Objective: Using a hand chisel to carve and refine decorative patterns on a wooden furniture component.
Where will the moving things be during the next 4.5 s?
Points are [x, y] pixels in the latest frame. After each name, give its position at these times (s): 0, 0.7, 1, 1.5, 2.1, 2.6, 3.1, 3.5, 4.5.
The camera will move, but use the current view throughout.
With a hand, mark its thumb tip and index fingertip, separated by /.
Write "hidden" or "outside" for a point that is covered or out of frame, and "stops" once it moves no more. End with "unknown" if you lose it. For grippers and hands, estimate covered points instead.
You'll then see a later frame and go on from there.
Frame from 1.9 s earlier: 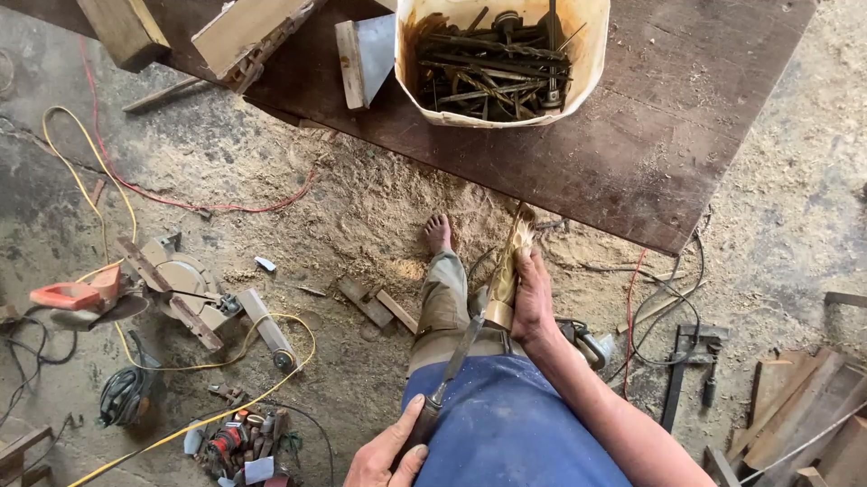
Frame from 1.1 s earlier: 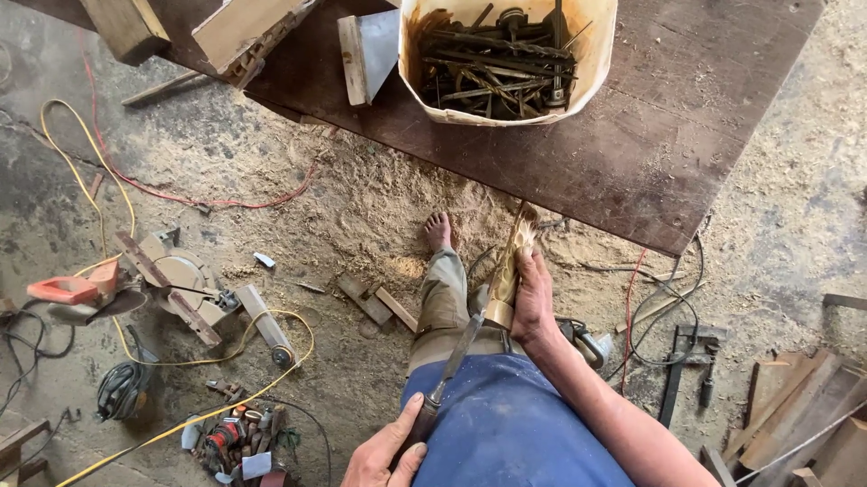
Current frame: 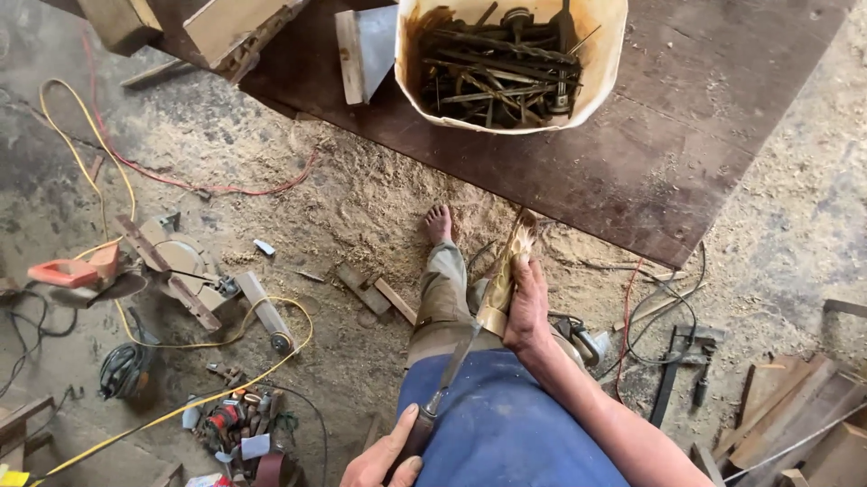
dark-handled hand chisel: [439, 396] [436, 397] [437, 397] [451, 369] [441, 388] [451, 353] [447, 358] [446, 360] [428, 389]
left hand: [413, 457]/[414, 405] [414, 457]/[412, 405] [417, 458]/[413, 406] [434, 426]/[430, 376] [417, 447]/[417, 395] [434, 410]/[431, 360] [427, 416]/[425, 366] [424, 416]/[426, 366] [402, 445]/[405, 393]

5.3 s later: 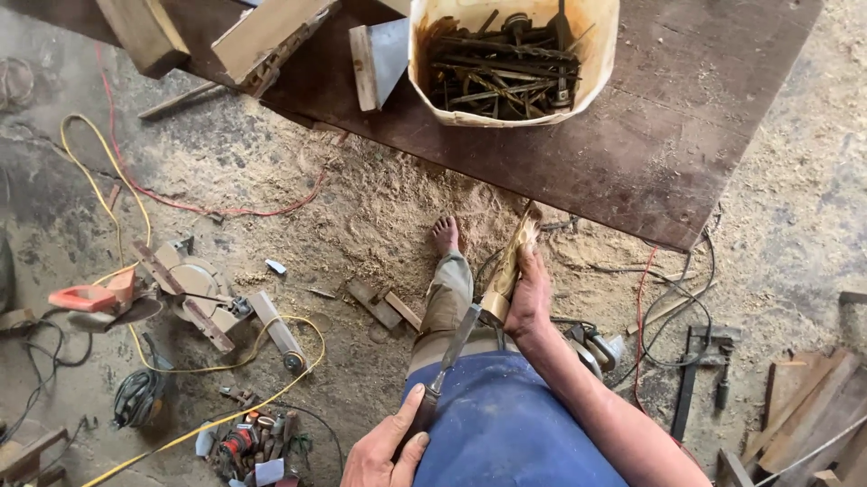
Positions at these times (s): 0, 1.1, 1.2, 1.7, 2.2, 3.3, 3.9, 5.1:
dark-handled hand chisel: [442, 375] [443, 377] [444, 377] [451, 360] [486, 287] [507, 269] [533, 244] [460, 382]
carved wooden piece with leaf pattern: [511, 265] [512, 265] [512, 266] [515, 265] [515, 267] [580, 300] [581, 421] [514, 252]
left hand: [422, 436]/[419, 387] [418, 437]/[418, 387] [422, 434]/[421, 387] [428, 420]/[428, 370] [466, 334]/[466, 294] [539, 360]/[512, 291] [543, 353]/[529, 279] [443, 447]/[430, 393]
right hand: [525, 248]/[518, 241] [524, 248]/[516, 252] [522, 251]/[514, 249] [527, 249]/[519, 243] [525, 252]/[518, 253] [586, 287]/[602, 269] [623, 453]/[585, 383] [537, 252]/[517, 245]

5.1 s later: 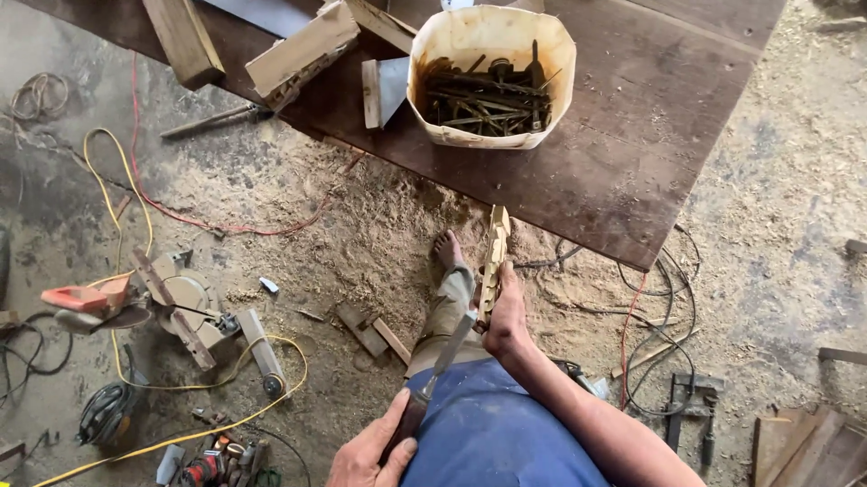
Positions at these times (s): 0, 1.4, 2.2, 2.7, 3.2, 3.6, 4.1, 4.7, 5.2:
dark-handled hand chisel: [433, 380] [449, 318] [458, 301] [461, 268] [464, 300] [449, 320] [463, 293] [458, 309] [463, 300]
left hand: [412, 442]/[404, 389] [430, 374]/[423, 328] [445, 354]/[438, 310] [445, 313]/[441, 276] [457, 336]/[452, 297] [438, 373]/[429, 329] [450, 345]/[444, 302] [445, 358]/[440, 314] [451, 351]/[445, 306]
right hand: [513, 266]/[497, 262] [503, 265]/[483, 282] [506, 266]/[490, 261] [506, 263]/[490, 288] stops

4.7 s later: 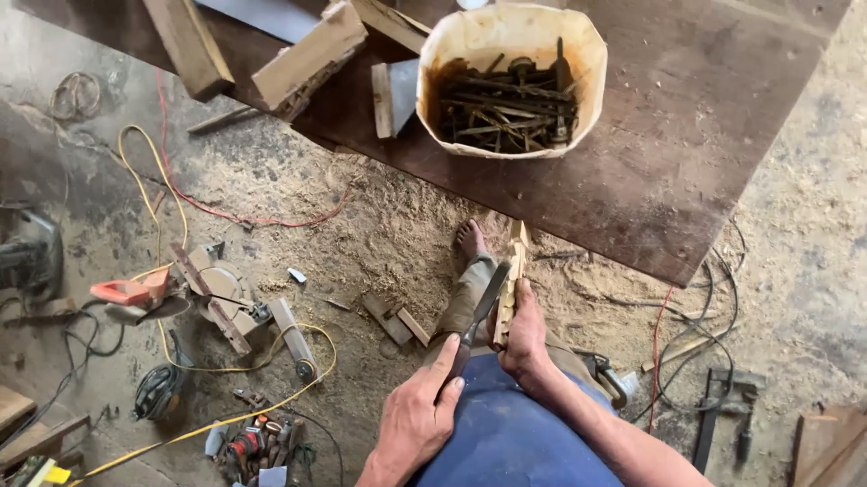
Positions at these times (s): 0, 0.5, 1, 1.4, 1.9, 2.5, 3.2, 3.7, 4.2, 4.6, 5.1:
dark-handled hand chisel: [473, 330] [478, 321] [496, 293] [467, 332] [473, 319] [482, 278] [482, 278] [472, 289] [498, 294] [520, 253] [466, 325]
carved wooden piece with leaf pattern: [511, 284] [513, 283] [511, 286] [506, 283] [505, 281] [505, 283] [508, 280] [525, 280] [571, 361] [522, 367] [511, 281]
left hand: [459, 382]/[455, 335] [466, 375]/[460, 326] [484, 344]/[480, 298] [453, 388]/[446, 340] [461, 373]/[456, 325] [472, 329]/[464, 285] [473, 331]/[463, 288] [502, 362]/[459, 285] [468, 367]/[472, 299] [486, 307]/[479, 268] [453, 383]/[443, 330]
right hand: [526, 281]/[504, 296] [527, 281]/[508, 300] [519, 283]/[503, 287] [517, 280]/[502, 294] [516, 278]/[494, 279] [517, 277]/[497, 281] [520, 275]/[496, 281] [539, 289]/[520, 302] [676, 322]/[612, 353] [539, 405]/[518, 322] [524, 273]/[509, 284]

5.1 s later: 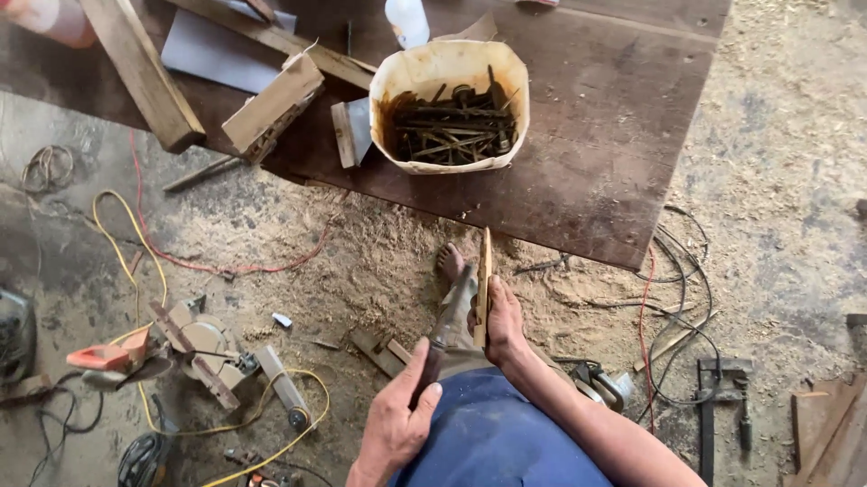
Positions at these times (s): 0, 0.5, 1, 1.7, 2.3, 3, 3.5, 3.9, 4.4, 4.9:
dark-handled hand chisel: [443, 330] [450, 335] [458, 305] [450, 326] [453, 303] [452, 303] [451, 272] [448, 297] [450, 281] [443, 310]
left hand: [437, 388]/[423, 338] [439, 387]/[432, 344] [447, 355]/[440, 316] [437, 373]/[435, 333] [442, 356]/[436, 315] [446, 353]/[433, 314] [441, 321]/[435, 283] [440, 344]/[434, 304] [443, 332]/[436, 292] [436, 358]/[428, 319]

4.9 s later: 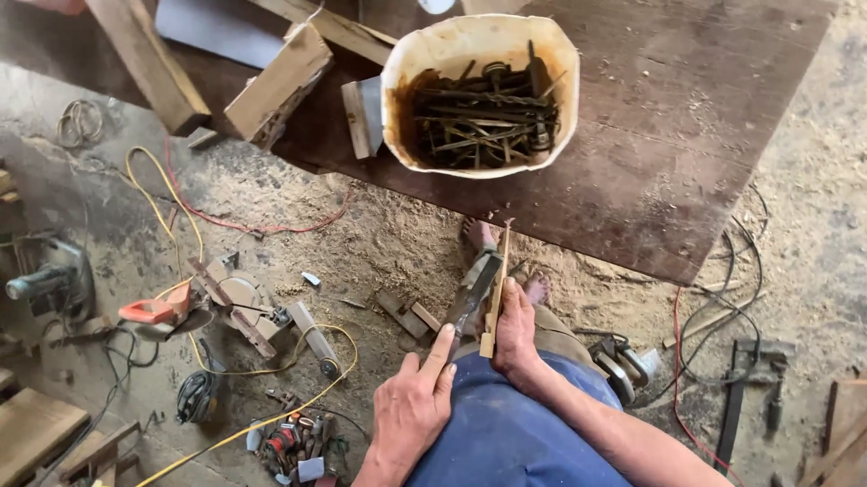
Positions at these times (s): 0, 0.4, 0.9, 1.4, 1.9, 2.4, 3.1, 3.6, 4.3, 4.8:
dark-handled hand chisel: [463, 318] [470, 304] [476, 285] [472, 295] [455, 283] [480, 348] [493, 362] [364, 239] [253, 158] [268, 193]
carved wooden piece with leaf pattern: [497, 294] [495, 295] [503, 294] [496, 297] [534, 304] [692, 482] outside [593, 216] [574, 87] [574, 87]
left hand: [454, 369]/[447, 327] [461, 353]/[456, 313] [462, 341]/[460, 299] [465, 344]/[460, 302] [444, 331]/[440, 286] [479, 400]/[453, 339] [488, 422]/[466, 357] [371, 302]/[351, 249] [279, 214]/[240, 168] [293, 234]/[261, 212]
right hand: [509, 281]/[494, 287] [511, 279]/[497, 290] [512, 281]/[500, 291] [512, 278]/[497, 294] [544, 270]/[519, 303] [687, 410]/[587, 347] [678, 432]/[660, 346] [629, 198]/[633, 156] outside [311, 98]/[286, 61]

